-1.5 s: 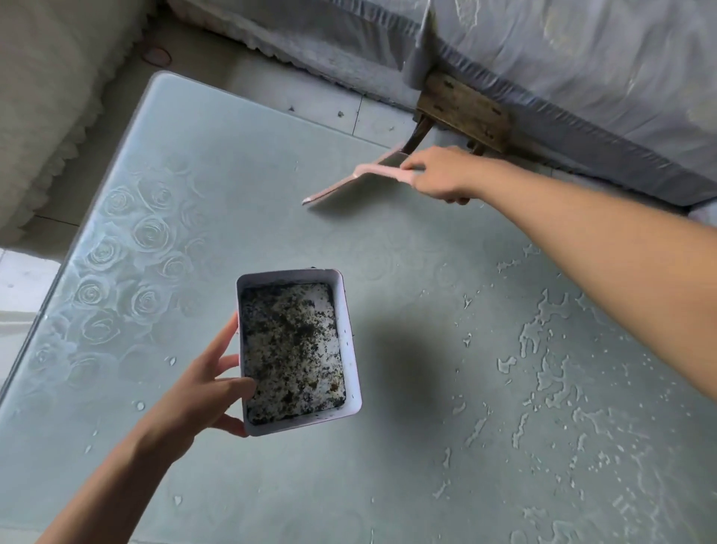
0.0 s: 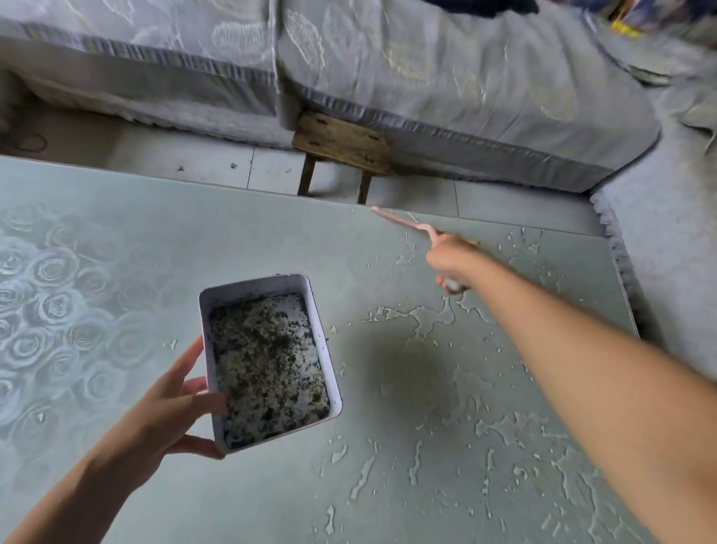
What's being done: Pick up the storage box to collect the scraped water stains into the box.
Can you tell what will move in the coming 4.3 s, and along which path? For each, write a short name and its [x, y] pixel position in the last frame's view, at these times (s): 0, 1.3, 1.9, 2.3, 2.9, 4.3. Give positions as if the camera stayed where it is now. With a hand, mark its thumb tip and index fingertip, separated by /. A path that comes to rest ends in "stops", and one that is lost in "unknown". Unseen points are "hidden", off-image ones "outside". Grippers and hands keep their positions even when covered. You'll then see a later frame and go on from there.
dirty lavender plastic storage box: [269, 362] [296, 394] [212, 426] [168, 441] [16, 532] outside
pink squeegee with gray grip: [432, 233] [454, 340] [357, 291] [350, 382] [250, 403] outside
left hand: [228, 407]/[228, 331] [267, 464]/[254, 362] [165, 511]/[172, 414] [111, 529]/[120, 432] outside outside
right hand: [441, 255]/[430, 229] [449, 380]/[443, 363] [370, 329]/[359, 322] [370, 405]/[354, 400] [284, 436]/[267, 415] outside

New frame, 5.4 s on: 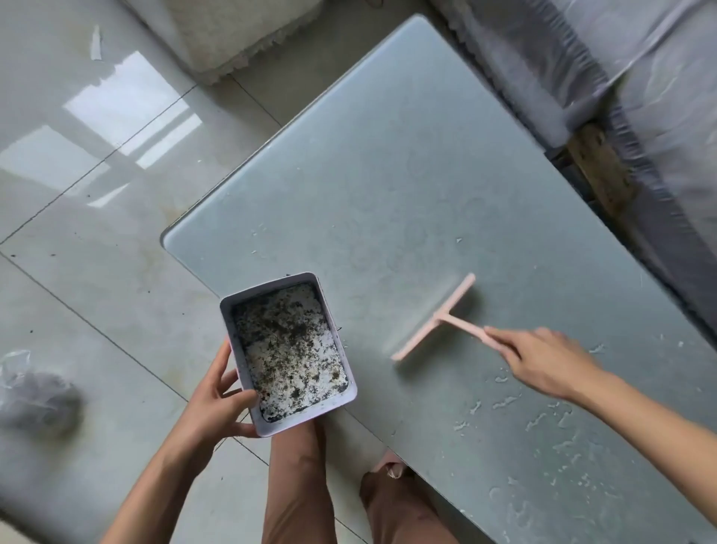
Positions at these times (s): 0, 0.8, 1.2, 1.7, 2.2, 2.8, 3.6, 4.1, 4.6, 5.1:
dirty lavender plastic storage box: [288, 353] [415, 371] [468, 386] [493, 411] [466, 450] [436, 481] [455, 505] [449, 524] [411, 533] [392, 535]
pink squeegee with gray grip: [463, 325] [575, 328] [587, 407] [646, 387] [627, 411] [610, 428] [633, 482] [616, 464] [586, 457] [556, 455]
left hand: [252, 401]/[246, 331] [389, 414]/[398, 357] [443, 433]/[465, 392] [464, 459]/[486, 416] [447, 501]/[439, 430] [402, 526]/[408, 451] outside/[436, 504] outside/[426, 534] outside/[385, 540] outside/[372, 542]
right hand: [497, 342]/[477, 322] [599, 357]/[580, 339] [598, 443]/[588, 416] [645, 413]/[633, 403] [634, 429]/[621, 424] [625, 451]/[615, 448] [681, 515]/[688, 515] [665, 477]/[651, 463] [630, 476]/[622, 473] [593, 467]/[582, 461]

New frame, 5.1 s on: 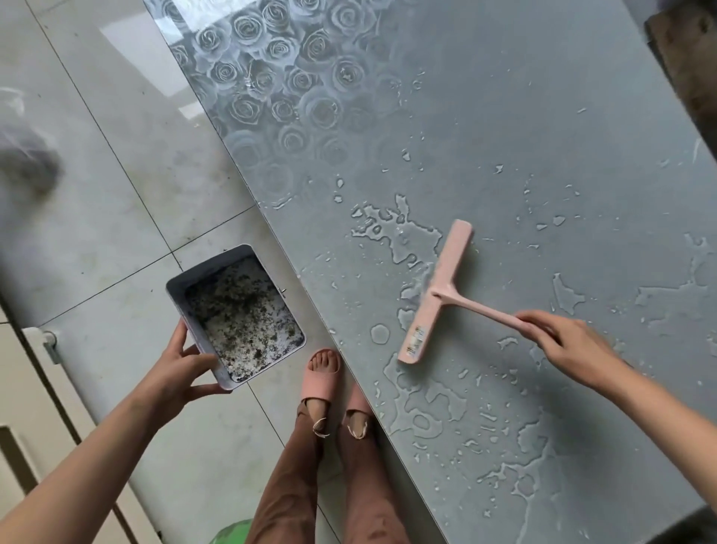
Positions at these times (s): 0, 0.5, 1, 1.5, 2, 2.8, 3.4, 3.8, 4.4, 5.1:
dirty lavender plastic storage box: [236, 316] [257, 290] [257, 272] [252, 270] [252, 271] [253, 272] [264, 293] stops
pink squeegee with gray grip: [474, 306] [465, 252] [397, 236] [367, 232] [341, 231] [271, 158] [430, 194] [399, 270] [435, 275] [345, 251]
left hand: [217, 368]/[210, 310] [238, 331]/[220, 280] [234, 311]/[214, 259] [224, 310]/[205, 255] [227, 312]/[205, 256] [228, 313]/[204, 257] [240, 334]/[214, 278] [243, 339]/[219, 284] stops
right hand: [518, 328]/[506, 322] [522, 255]/[510, 254] [443, 228]/[435, 227] [410, 221]/[406, 221] [370, 218]/[366, 216] [315, 176]/[295, 164] [461, 233]/[453, 204] [428, 309]/[417, 282] [479, 271]/[465, 263] [393, 238]/[378, 232]

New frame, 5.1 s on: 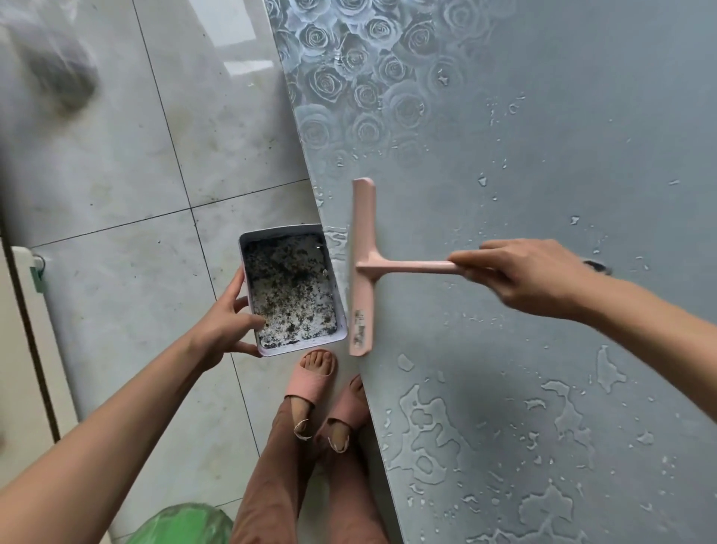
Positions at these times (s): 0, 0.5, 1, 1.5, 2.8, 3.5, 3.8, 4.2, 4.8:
dirty lavender plastic storage box: [292, 289] [289, 289] [292, 300] [276, 339] [304, 356] [268, 411] outside hidden outside
pink squeegee with gray grip: [401, 267] [367, 254] [371, 210] [416, 248] [393, 340] [532, 359] [470, 482] hidden outside
left hand: [255, 327]/[249, 262] [256, 328]/[245, 263] [258, 335]/[246, 271] [239, 381]/[230, 314] [273, 390]/[263, 322] [220, 447]/[224, 361] outside/[104, 421] outside outside
right hand: [462, 268]/[443, 255] [432, 248]/[420, 240] [428, 234]/[410, 219] [451, 301]/[447, 297] [456, 347]/[425, 329] [542, 438]/[536, 392] outside/[483, 533] unknown

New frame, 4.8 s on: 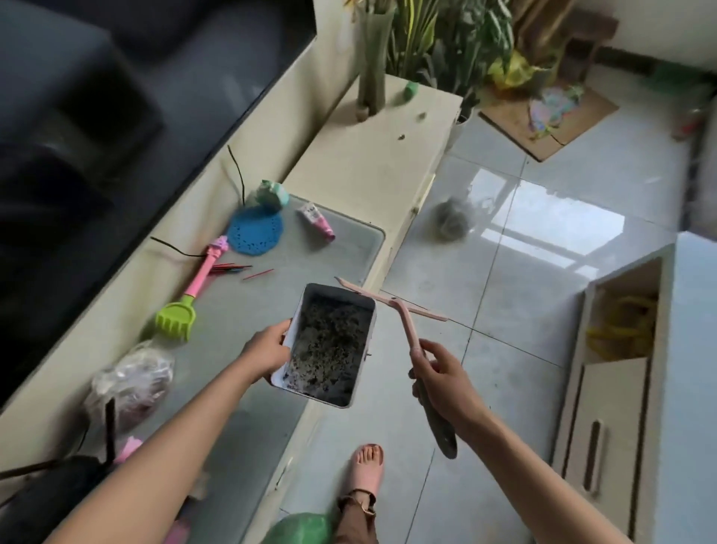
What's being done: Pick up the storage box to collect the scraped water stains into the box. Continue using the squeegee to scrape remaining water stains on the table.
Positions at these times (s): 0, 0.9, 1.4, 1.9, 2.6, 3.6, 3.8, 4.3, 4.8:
dirty lavender plastic storage box: [325, 344] [296, 303] [360, 316] hidden hidden hidden hidden hidden hidden
pink squeegee with gray grip: [408, 323] [410, 275] [707, 357] outside outside outside outside outside outside
left hand: [281, 349]/[302, 326] [284, 300]/[272, 277] [523, 316]/[530, 304] outside outside outside outside outside outside
right hand: [413, 350]/[408, 345] [414, 299]/[411, 294] [690, 395]/[701, 372] outside outside outside outside outside outside

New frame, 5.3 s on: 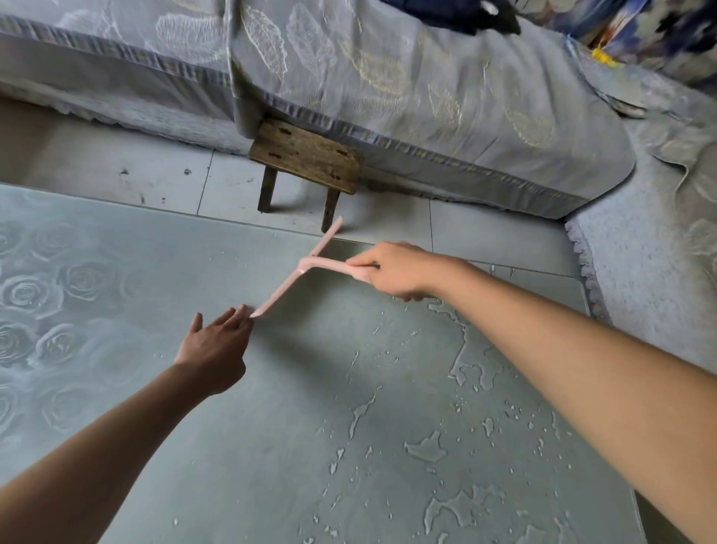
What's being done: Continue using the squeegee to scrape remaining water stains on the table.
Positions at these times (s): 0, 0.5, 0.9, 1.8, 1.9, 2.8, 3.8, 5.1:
pink squeegee with gray grip: [325, 264] [427, 275] [440, 363] [547, 273] [534, 285] [517, 337] [527, 328] [566, 308]
left hand: [228, 346]/[249, 304] [232, 339]/[244, 310] [239, 349]/[246, 311] [351, 332]/[355, 301] [350, 332]/[354, 301] [352, 331]/[352, 301] [347, 329]/[351, 303] [379, 324]/[366, 311]
right hand: [380, 275]/[351, 276] [464, 294]/[445, 298] [462, 398]/[450, 395] [558, 289]/[539, 286] [540, 301]/[526, 297] [547, 356]/[531, 353] [524, 352]/[516, 349] [555, 312]/[553, 312]

